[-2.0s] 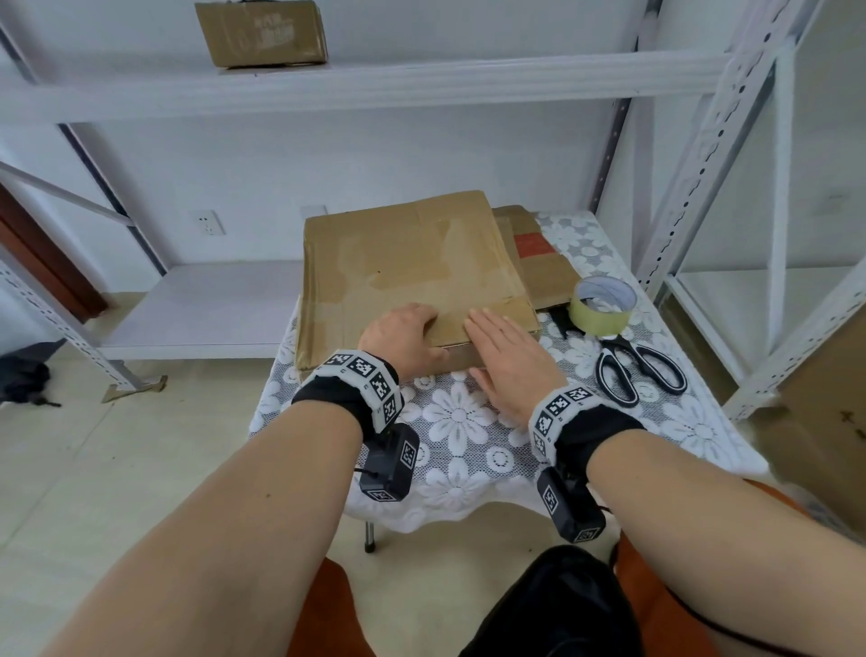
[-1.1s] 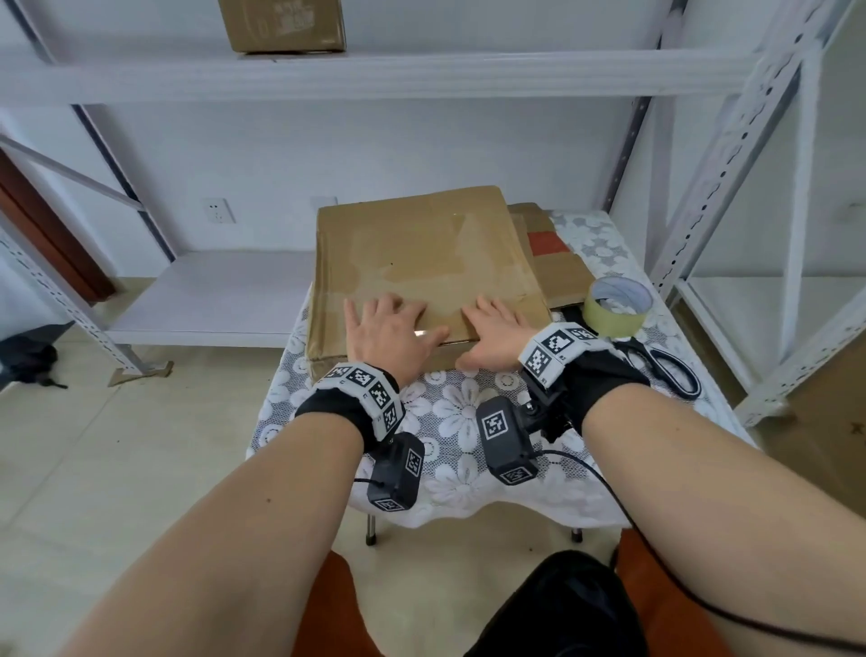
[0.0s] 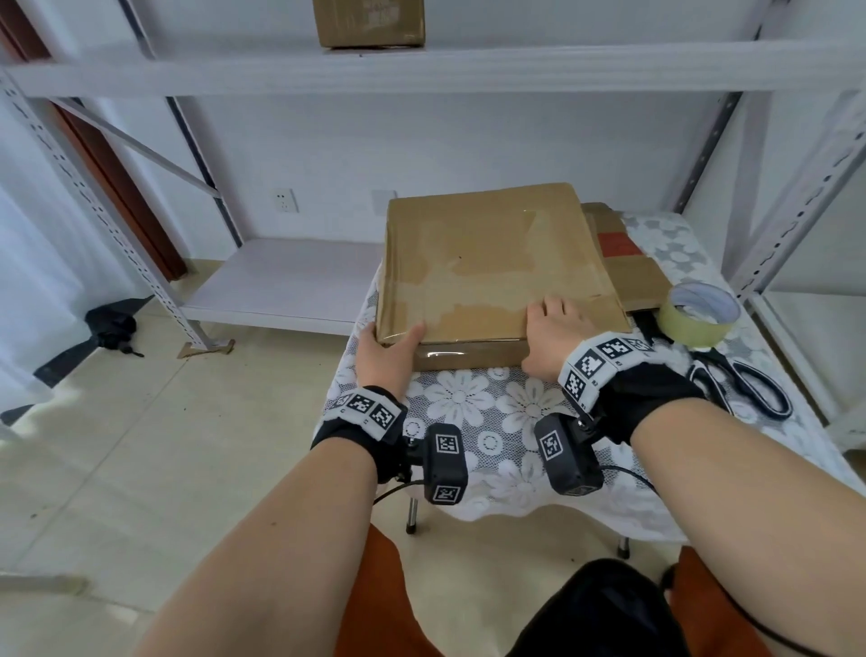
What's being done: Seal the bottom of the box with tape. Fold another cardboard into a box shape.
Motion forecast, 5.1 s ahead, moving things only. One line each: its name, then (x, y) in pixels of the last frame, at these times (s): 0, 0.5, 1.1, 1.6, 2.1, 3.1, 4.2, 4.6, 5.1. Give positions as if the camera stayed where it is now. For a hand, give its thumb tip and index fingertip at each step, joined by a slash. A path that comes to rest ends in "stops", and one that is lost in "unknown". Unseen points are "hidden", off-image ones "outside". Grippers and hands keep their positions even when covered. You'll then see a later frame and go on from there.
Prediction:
large cardboard box: (494, 272) (493, 274) (496, 269) (546, 207) outside (864, 183) (858, 197) stops
left hand: (421, 321)/(378, 322) (368, 322)/(381, 350) (425, 316)/(417, 327) (431, 277)/(429, 294) (570, 266)/(543, 298) (636, 319)/(629, 327) (569, 327)/(567, 325) (500, 312)/(495, 313) (502, 277)/(504, 283)
right hand: (534, 360)/(538, 301) (533, 360)/(538, 301) (519, 371)/(538, 296) (645, 232)/(682, 242) outside (789, 295)/outside (794, 334)/(794, 332) (648, 284)/(635, 278) (590, 298)/(627, 264)

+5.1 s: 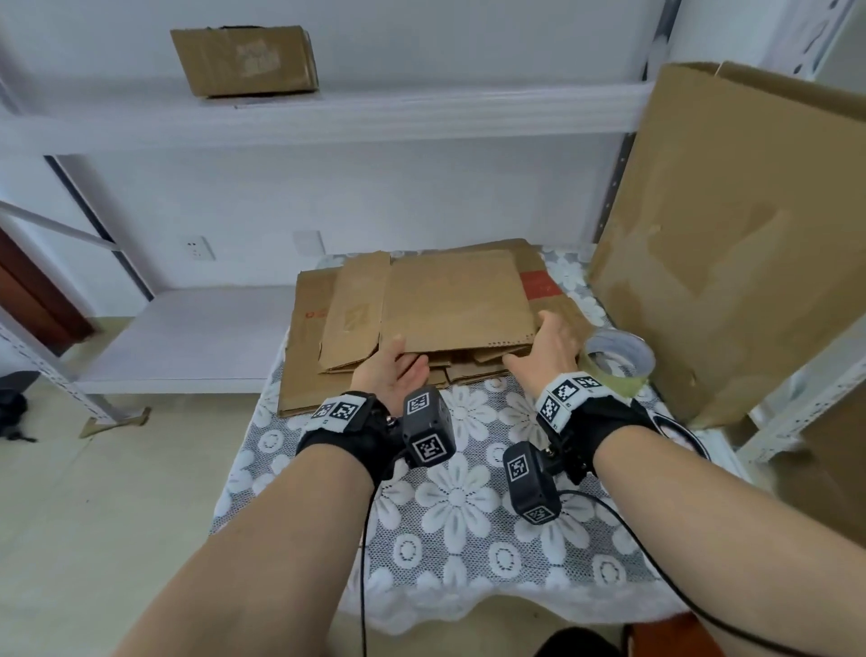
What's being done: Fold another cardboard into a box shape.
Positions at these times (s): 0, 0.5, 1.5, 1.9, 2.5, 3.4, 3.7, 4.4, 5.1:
smaller cardboard box: (430, 309) (476, 282) (445, 346) (446, 347) (457, 352) (476, 358) (467, 356) (466, 355) (477, 357)
left hand: (411, 343)/(415, 348) (412, 330)/(417, 326) (358, 366)/(367, 370) (343, 398)/(334, 374) (395, 400)/(379, 349) (392, 396)/(401, 347) (372, 405)/(388, 349) (393, 408)/(389, 356) (419, 398)/(395, 342)
right hand: (509, 355)/(543, 314) (529, 307)/(547, 294) (524, 369)/(517, 312) (532, 365)/(513, 338) (544, 367)/(531, 345) (576, 399)/(563, 368) (571, 404)/(560, 353) (544, 404)/(557, 371) (604, 401)/(575, 353)

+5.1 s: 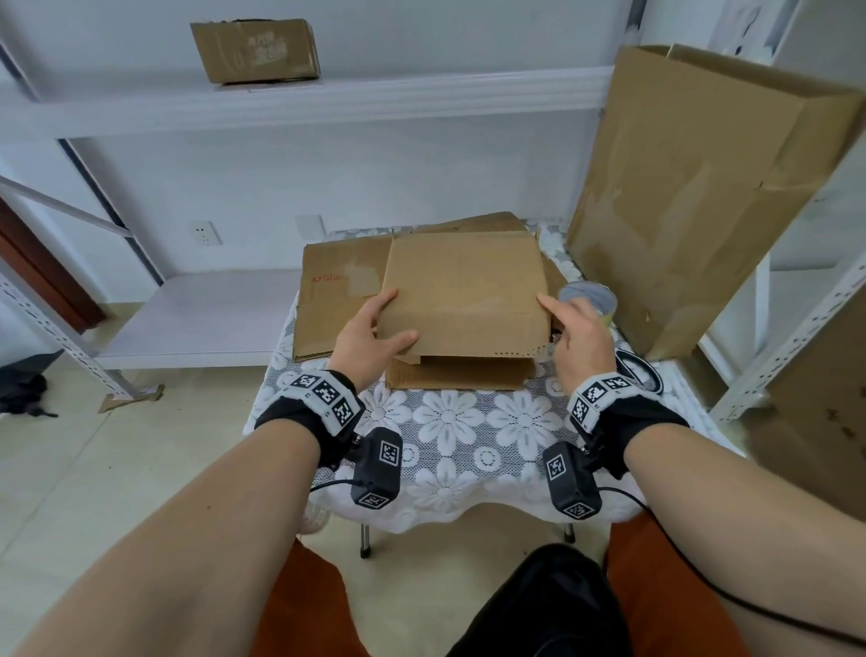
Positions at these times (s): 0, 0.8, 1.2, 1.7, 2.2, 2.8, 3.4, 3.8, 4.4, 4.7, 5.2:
smaller cardboard box: (465, 306) (463, 295) (469, 288) (467, 283) (471, 254) (467, 281) (466, 294) (459, 296) (471, 307) (473, 307) (490, 304)
left hand: (415, 331)/(394, 287) (450, 390)/(438, 288) (441, 362)/(440, 291) (441, 339)/(418, 280) (442, 283)/(375, 228) (435, 246)/(370, 228) (431, 242)/(369, 233) (424, 245)/(363, 232) (438, 242)/(400, 246) (428, 252)/(375, 232) (533, 305)/(503, 235)
right hand: (570, 331)/(545, 293) (502, 324)/(509, 300) (505, 322)/(511, 297) (510, 311)/(518, 289) (526, 254)/(551, 229) (533, 242)/(536, 232) (525, 236)/(524, 249) (516, 232)/(520, 253) (531, 240)/(527, 261) stops

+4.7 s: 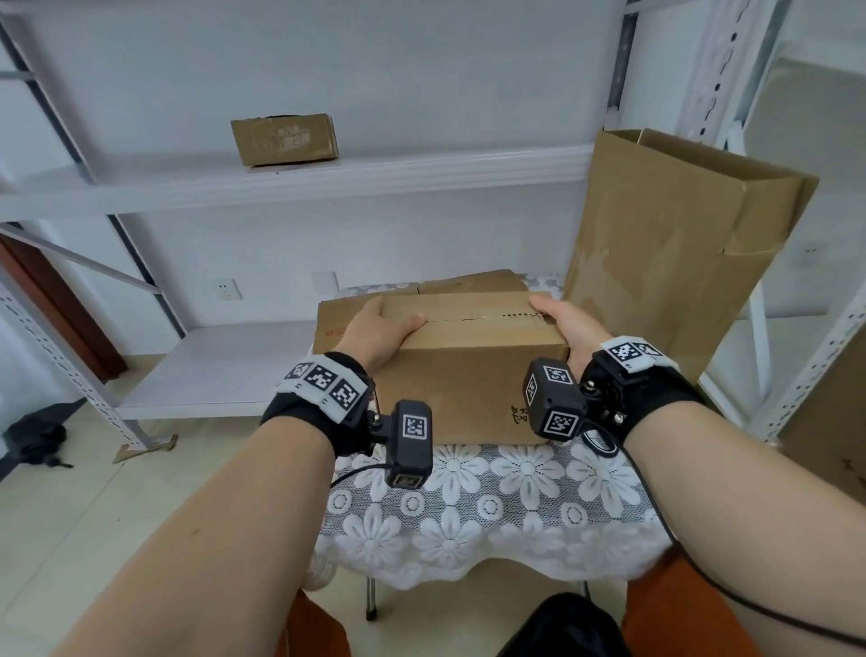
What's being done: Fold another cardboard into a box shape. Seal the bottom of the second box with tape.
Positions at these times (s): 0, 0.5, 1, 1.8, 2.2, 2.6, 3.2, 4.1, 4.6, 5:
smaller cardboard box: (467, 363) (481, 361) (488, 353) (471, 362) (462, 353) (434, 372) stops
yellowish tape roll: hidden hidden (587, 346) (510, 232) (498, 254) (475, 283) (450, 295) (448, 312) (451, 324) (465, 310)
left hand: (430, 311)/(384, 293) (526, 358)/(498, 294) (523, 354)/(501, 292) (519, 354)/(485, 296) (479, 288)/(458, 262) (484, 298)/(465, 290) (436, 301)/(443, 315) (450, 316)/(438, 285) (432, 303)/(433, 292) (458, 333)/(444, 296)
right hand: (526, 300)/(523, 315) (528, 299)/(519, 317) (572, 369)/(559, 362) (492, 262)/(486, 268) (489, 291)/(471, 282) (454, 314)/(455, 315) (427, 319)/(451, 347) (471, 280)/(443, 320) (472, 313)/(472, 314) (494, 317)/(479, 282)

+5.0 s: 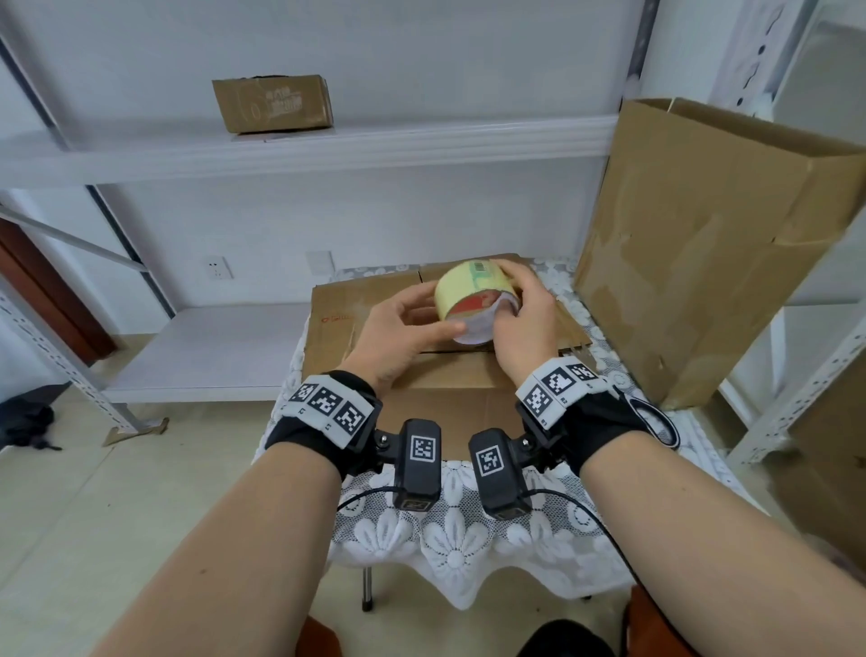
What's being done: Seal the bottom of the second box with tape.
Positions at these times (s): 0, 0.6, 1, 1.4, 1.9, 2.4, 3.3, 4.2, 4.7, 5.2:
yellowish tape roll: (476, 302) (453, 299) (451, 300) (449, 303) (449, 302) (452, 298) (467, 309) (469, 320) (459, 309) (469, 294)
left hand: (467, 327)/(451, 284) (421, 302)/(424, 287) (416, 287)/(422, 285) (408, 296)/(416, 294) (402, 295)/(410, 295) (405, 293)/(418, 294) (426, 297)/(428, 300) (415, 304)/(414, 308) (386, 284)/(391, 288) (399, 286)/(406, 283)
right hand: (506, 309)/(490, 269) (446, 326)/(467, 308) (428, 323)/(441, 311) (426, 336)/(443, 311) (429, 336)/(449, 332) (430, 320)/(452, 330) (466, 276)/(483, 320) (466, 278)/(486, 320) (439, 306)/(458, 299) (451, 329)/(473, 268)

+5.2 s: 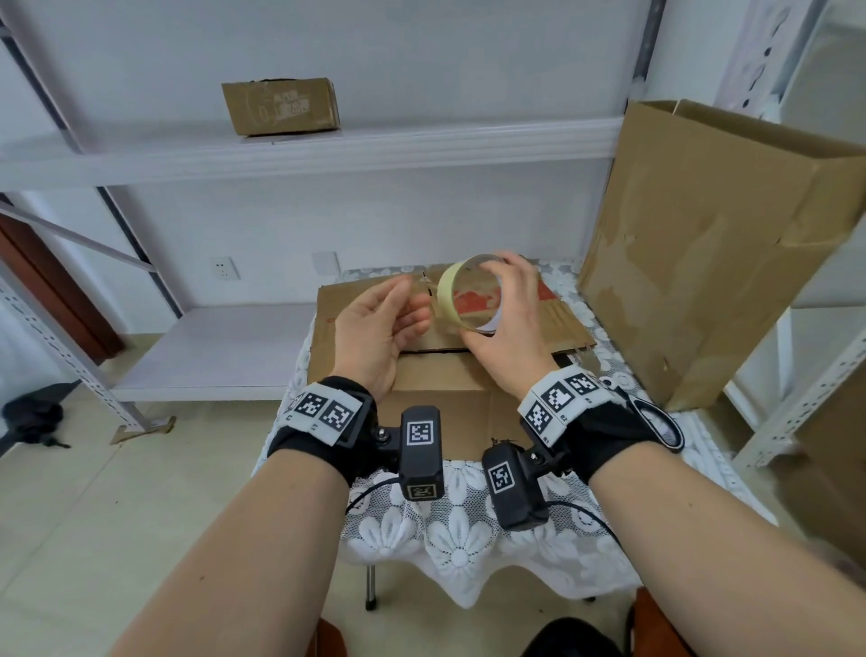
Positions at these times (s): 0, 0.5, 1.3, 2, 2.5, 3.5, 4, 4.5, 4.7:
yellowish tape roll: (474, 294) (472, 295) (471, 301) (458, 303) (433, 309) (403, 315) (414, 320) (404, 326) (401, 325)
left hand: (404, 286)/(411, 283) (380, 278)/(423, 285) (427, 307)/(431, 300) (401, 315)/(415, 301) (375, 322)/(387, 315) (343, 325)/(340, 326) (338, 326)/(333, 325) (336, 339)/(332, 341) (337, 340)/(334, 342)
right hand: (455, 329)/(478, 268) (478, 331)/(476, 273) (477, 297)/(520, 255) (486, 305)/(473, 297) (470, 310)/(450, 303) (418, 305)/(427, 308) (431, 311)/(420, 300) (412, 327)/(395, 283) (408, 331)/(388, 274)

